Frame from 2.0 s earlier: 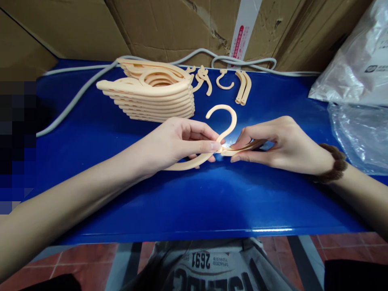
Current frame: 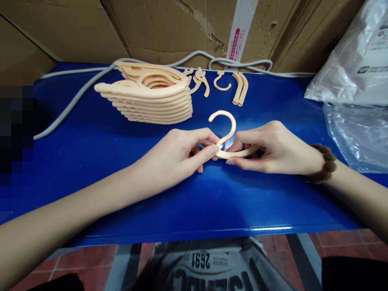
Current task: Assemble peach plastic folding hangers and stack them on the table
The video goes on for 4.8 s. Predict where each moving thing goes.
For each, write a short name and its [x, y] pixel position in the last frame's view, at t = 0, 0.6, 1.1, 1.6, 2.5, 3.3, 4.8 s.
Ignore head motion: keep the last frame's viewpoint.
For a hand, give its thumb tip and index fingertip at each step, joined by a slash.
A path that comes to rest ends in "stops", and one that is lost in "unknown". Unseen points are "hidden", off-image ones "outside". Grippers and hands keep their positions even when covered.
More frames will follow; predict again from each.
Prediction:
peach folding hanger with hook: [218, 151] [218, 155] [217, 154] [218, 155] [243, 146] [243, 145] [235, 142]
left hand: [222, 150]/[222, 152] [223, 162]/[206, 159] [220, 159]/[206, 158] [220, 164]/[206, 162] [218, 158]/[225, 157] [213, 158]/[232, 158] [217, 147]/[217, 139]
right hand: [229, 161]/[237, 160] [233, 142]/[242, 136] [235, 141]/[234, 138] [230, 149]/[229, 144] [245, 138]/[239, 135] unknown

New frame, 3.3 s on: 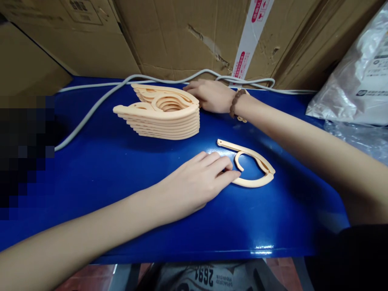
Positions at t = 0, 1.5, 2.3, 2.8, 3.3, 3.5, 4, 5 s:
peach folding hanger with hook: [247, 165] [240, 163] [244, 167] [244, 167] [246, 167] [250, 168] [255, 169] [248, 160]
small curved peach hanger end piece: hidden [228, 110] hidden hidden [235, 106] [246, 95] [257, 150] [226, 161]
left hand: [218, 175]/[236, 176] [222, 166]/[222, 157] [229, 119]/[225, 117] [229, 117]/[223, 113] [231, 114]/[226, 108] [231, 112]/[226, 107] [213, 150]/[207, 151] [221, 162]/[213, 162]

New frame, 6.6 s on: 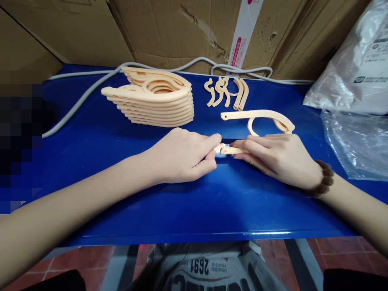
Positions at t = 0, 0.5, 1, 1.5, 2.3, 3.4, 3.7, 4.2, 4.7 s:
peach folding hanger with hook: [256, 129] [254, 130] [251, 133] [252, 131] [252, 131] [252, 132] [250, 134] [245, 137] [243, 144]
small curved peach hanger end piece: [218, 148] [219, 148] [221, 150] [220, 149] [215, 153] [216, 153] [214, 153] [211, 149] [205, 144]
left hand: [211, 152]/[204, 157] [221, 155]/[203, 151] [224, 151]/[203, 150] [219, 151]/[206, 149] [216, 157]/[205, 151] [220, 156]/[207, 155] [218, 152]/[205, 154] [210, 148]/[203, 150] [207, 157]/[203, 157]
right hand: [238, 156]/[237, 147] [238, 156]/[235, 147] [239, 157]/[231, 150] [237, 157]/[234, 150] [236, 157]/[234, 150] [237, 157]/[234, 151] [239, 159]/[235, 152] [260, 127]/[260, 130] [253, 134]/[254, 136]

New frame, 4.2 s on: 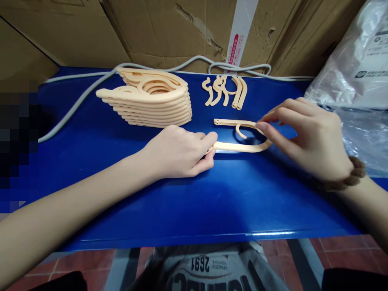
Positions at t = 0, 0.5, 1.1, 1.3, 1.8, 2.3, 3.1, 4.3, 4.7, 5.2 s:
peach folding hanger with hook: [245, 136] [243, 143] [251, 144] [251, 142] [250, 139] [249, 139] [241, 155] [211, 155] stops
small curved peach hanger end piece: [210, 149] [204, 145] [196, 140] [212, 134] [231, 145] [233, 146] [224, 148] [223, 137] stops
left hand: [209, 148]/[202, 150] [206, 158]/[202, 158] [211, 166]/[219, 172] [212, 161]/[222, 172] [205, 141]/[217, 152] [222, 161]/[219, 150] [220, 154]/[221, 147] [212, 141]/[215, 139] [209, 138]/[214, 137] [208, 137]/[212, 139]
right hand: [259, 125]/[260, 129] [253, 133]/[254, 135] [261, 128]/[248, 130] [261, 126]/[248, 127] [259, 127]/[253, 126] [258, 129]/[252, 127] [248, 145]/[245, 149] [239, 166]/[236, 160] [235, 101]/[238, 103] [220, 88]/[230, 87]

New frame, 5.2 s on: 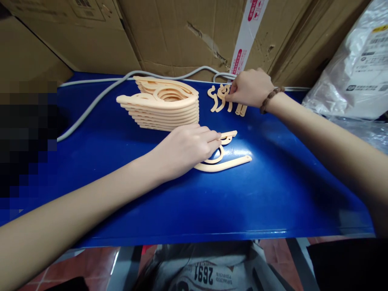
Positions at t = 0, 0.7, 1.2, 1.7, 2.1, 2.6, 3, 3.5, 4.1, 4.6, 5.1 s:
peach folding hanger with hook: [216, 156] [216, 155] [216, 155] [216, 155] [216, 155] [221, 157] [224, 157] [226, 148] stops
small curved peach hanger end piece: [230, 101] [230, 107] [229, 108] [229, 107] [232, 96] [263, 136] [262, 125] [249, 140] [256, 141] [255, 145] [255, 146]
left hand: [215, 142]/[217, 143] [216, 142]/[216, 144] [214, 141]/[217, 143] [213, 141]/[216, 142] [214, 143]/[218, 142] [225, 148]/[229, 142] [236, 172]/[228, 159] [232, 159]/[229, 156] [234, 155]/[230, 152] [232, 155]/[227, 152] [231, 156]/[228, 153]
right hand: [224, 96]/[233, 96] [220, 103]/[229, 101] [214, 97]/[222, 98] [216, 101]/[218, 93] [234, 89]/[227, 73] [252, 120]/[257, 124] [256, 129]/[257, 131] [251, 142]/[248, 152] [248, 151]/[240, 152] [251, 148]/[239, 138] [249, 148]/[240, 138]

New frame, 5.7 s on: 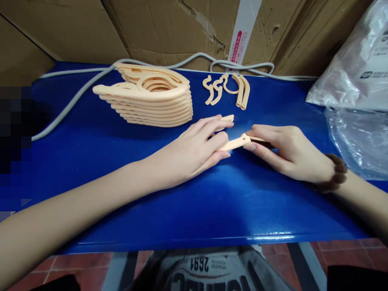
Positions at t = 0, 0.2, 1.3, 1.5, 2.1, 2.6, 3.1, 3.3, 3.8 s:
right hand: [246, 148]/[243, 148] [247, 147]/[243, 146] [240, 147]/[255, 155] [243, 149]/[253, 153] [245, 148]/[252, 146] [244, 147]/[249, 149] [244, 145]/[250, 150] [242, 143]/[253, 153] [239, 147]/[255, 154]

